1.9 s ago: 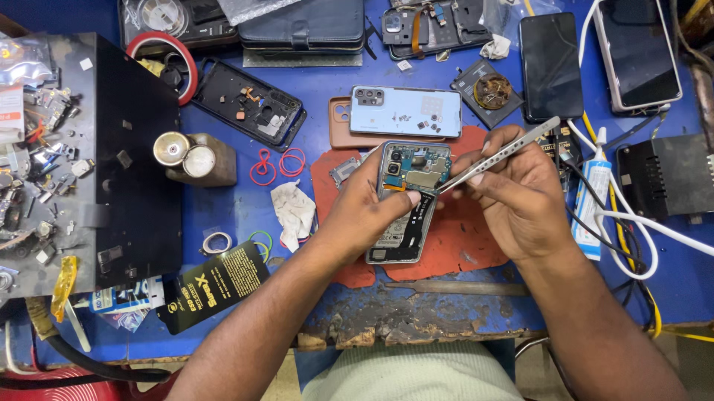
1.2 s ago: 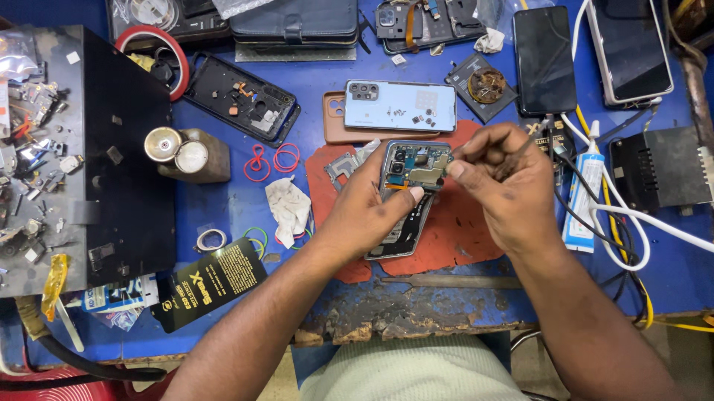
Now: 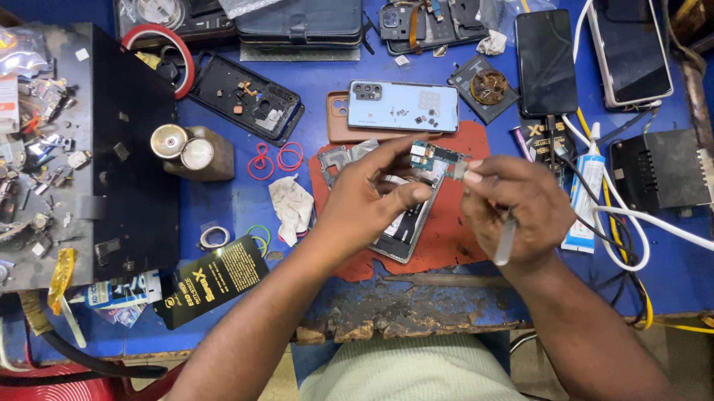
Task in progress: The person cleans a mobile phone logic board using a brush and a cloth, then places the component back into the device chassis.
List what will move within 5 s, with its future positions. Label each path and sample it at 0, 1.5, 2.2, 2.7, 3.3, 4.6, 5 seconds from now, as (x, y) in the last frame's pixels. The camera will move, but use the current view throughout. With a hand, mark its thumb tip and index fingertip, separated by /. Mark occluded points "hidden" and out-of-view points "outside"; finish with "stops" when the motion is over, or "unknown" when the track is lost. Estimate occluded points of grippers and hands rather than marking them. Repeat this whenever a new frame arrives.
phone logic board: (438, 162) (424, 170) (425, 166) stops
metal tweezers: (507, 237) (487, 173) (483, 173) (478, 165) (485, 157) (483, 184) (485, 181)
left hand: (434, 191)/(426, 136) (423, 190)/(439, 138) (417, 188)/(445, 139) (419, 183)/(439, 134) (424, 183)/(440, 133) (430, 189)/(427, 142) (433, 190)/(428, 142)
right hand: (474, 172)/(479, 177) (433, 174)/(439, 169) (433, 173)/(444, 170) (433, 165)/(441, 161) (432, 168)/(437, 160) (438, 165)/(460, 158) (441, 166)/(463, 156)

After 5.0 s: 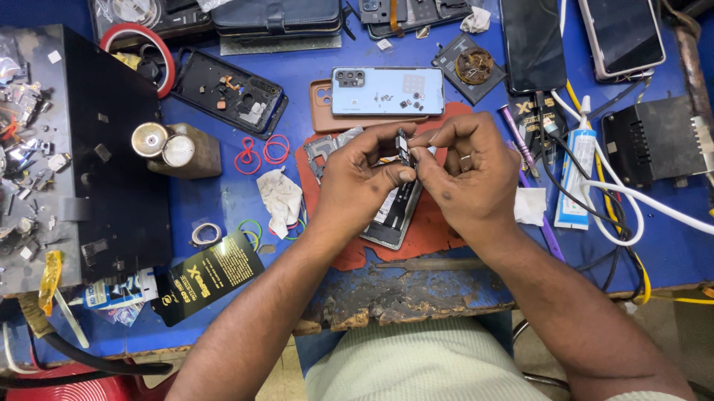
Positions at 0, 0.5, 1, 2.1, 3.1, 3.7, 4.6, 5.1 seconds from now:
phone logic board: (404, 148) (402, 151) (402, 153) (409, 156) (375, 120) (399, 144) stops
metal tweezers: (466, 163) (465, 168) (464, 168) (468, 119) (458, 87) (466, 163) (457, 178) (471, 119)
small square camera module: hidden hidden hidden (403, 130) (387, 91) stops
left hand: (416, 175)/(409, 127) (412, 177)/(404, 131) (412, 176)/(403, 134) (402, 154)/(403, 128) (361, 110)/(377, 92) (400, 163)/(402, 108) (406, 166)/(401, 122) (405, 152)/(398, 119)
right hand: (421, 150)/(442, 139) (421, 153)/(442, 144) (420, 154)/(440, 144) (417, 139)/(411, 120) (417, 103)/(405, 81) (413, 148)/(416, 132) (405, 151)/(428, 140) (411, 133)/(427, 112)

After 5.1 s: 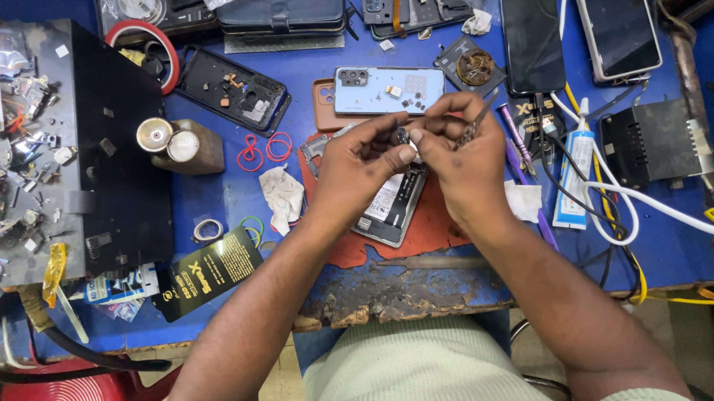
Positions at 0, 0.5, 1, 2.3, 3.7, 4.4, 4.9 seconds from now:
opened phone chassis: (394, 195) (394, 195) (394, 195) (394, 195) (393, 201) (533, 86) (520, 102)
phone logic board: (406, 145) (371, 109) (351, 78) (365, 139) (313, 115) (356, 112) (358, 136)
metal tweezers: (477, 118) (495, 86) (504, 100) (462, 143) (480, 164) stops
left hand: (411, 150)/(404, 118) (355, 84)/(380, 84) (332, 67)/(351, 45) (333, 104)/(393, 102) (292, 94)/(320, 80) (356, 127)/(354, 97) (368, 132)/(363, 133)
right hand: (418, 132)/(434, 111) (437, 99)/(437, 87) (449, 104)/(446, 91) (461, 144)/(483, 133) (400, 233)/(373, 162) (508, 109)/(570, 67) (572, 68)/(585, 50)

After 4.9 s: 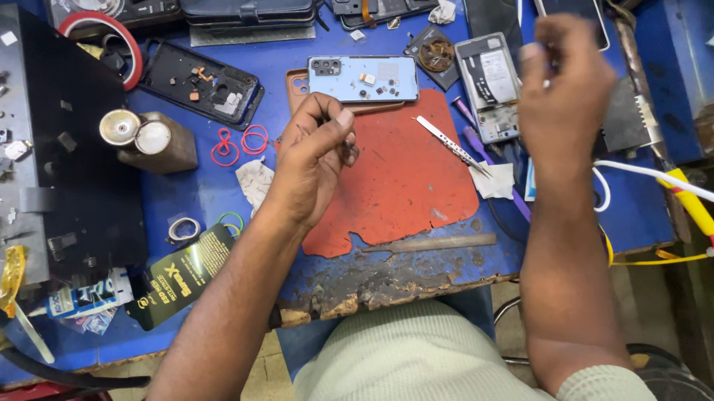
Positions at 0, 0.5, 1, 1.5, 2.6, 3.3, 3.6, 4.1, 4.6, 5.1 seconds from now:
phone logic board: (334, 121) (338, 146) (325, 145) (317, 149) (329, 153) hidden hidden hidden hidden (370, 179)
purple toothbrush: (500, 176) (500, 176) (500, 176) (500, 176) (503, 178) (41, 138) (25, 140) (46, 139) (42, 139) (158, 147)
thin black cable: hidden (543, 167) (534, 187) hidden hidden (530, 170) stops
left hand: (343, 117)/(337, 118) (322, 109)/(357, 99) (307, 100)/(342, 100) (264, 88)/(335, 93) (303, 101)/(342, 101) (383, 159)/(390, 145) (375, 156)/(383, 139) (373, 150)/(383, 134) (373, 156)/(380, 140) (340, 154)/(346, 144)
right hand: (533, 47)/(543, 28) (556, 121)/(569, 111) (531, 133)/(540, 129) (482, 174)/(494, 163) (520, 169)/(531, 139) (148, 103)/(130, 94) (144, 107)/(153, 108) (150, 108)/(158, 107) (151, 113)/(147, 111) (353, 120)/(355, 97)

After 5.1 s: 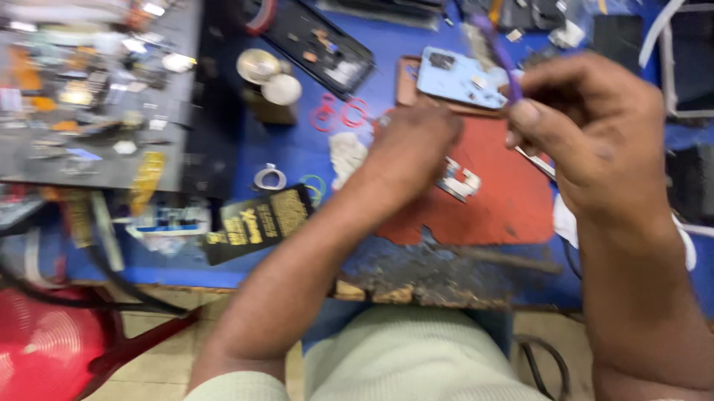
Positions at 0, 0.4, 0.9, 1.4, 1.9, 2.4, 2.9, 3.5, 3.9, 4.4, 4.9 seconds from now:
phone logic board: (457, 180) (444, 188) (450, 192) stops
purple toothbrush: (508, 72) (508, 216) (494, 212) (492, 215) (500, 214) (511, 211) (490, 205) (498, 206) (483, 205) (484, 209) (501, 207)
left hand: (435, 149)/(444, 141) (444, 177)/(447, 165) (449, 185)/(466, 132) (451, 191)/(466, 119) (450, 193)/(467, 120) (453, 189)/(469, 119) (443, 180)/(462, 128) (444, 151)/(458, 113) (448, 132)/(454, 104) (443, 134)/(455, 104) (441, 133)/(450, 113)
right hand: (520, 114)/(523, 94) (519, 225)/(522, 212) (502, 224)/(505, 211) (499, 222)/(501, 212) (507, 222)/(506, 209) (517, 228)/(519, 214) (506, 219)/(511, 211) (499, 221)/(498, 206) (498, 220)/(498, 211) (495, 219)/(497, 213) (508, 218)/(511, 210)

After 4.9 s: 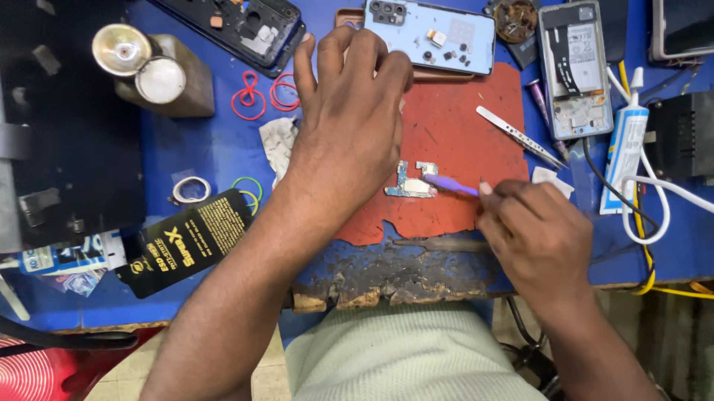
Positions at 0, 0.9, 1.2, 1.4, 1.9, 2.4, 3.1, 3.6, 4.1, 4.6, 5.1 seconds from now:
purple toothbrush: (471, 190) (467, 180) (465, 178) (479, 190) (447, 184) (449, 183) (472, 192) (471, 197) (444, 190) (460, 194) (450, 201)
left hand: (391, 103)/(400, 76) (392, 115)/(402, 97) (394, 104)/(399, 94) (394, 96)/(396, 84) (399, 101)/(401, 83) (402, 114)/(406, 98) (420, 150)/(422, 135) (397, 110)/(399, 89) (402, 92)/(393, 79) (364, 93)/(391, 57) (380, 94)/(396, 56)
right hand: (480, 203)/(482, 196) (481, 198)/(486, 192) (481, 194)/(490, 197) (487, 205)/(490, 198) (460, 198)/(461, 191) (461, 200)/(464, 196) (484, 201)/(491, 201) (479, 205)/(486, 207) (461, 205)/(464, 195) (477, 210)/(478, 201) (464, 214)/(466, 202)

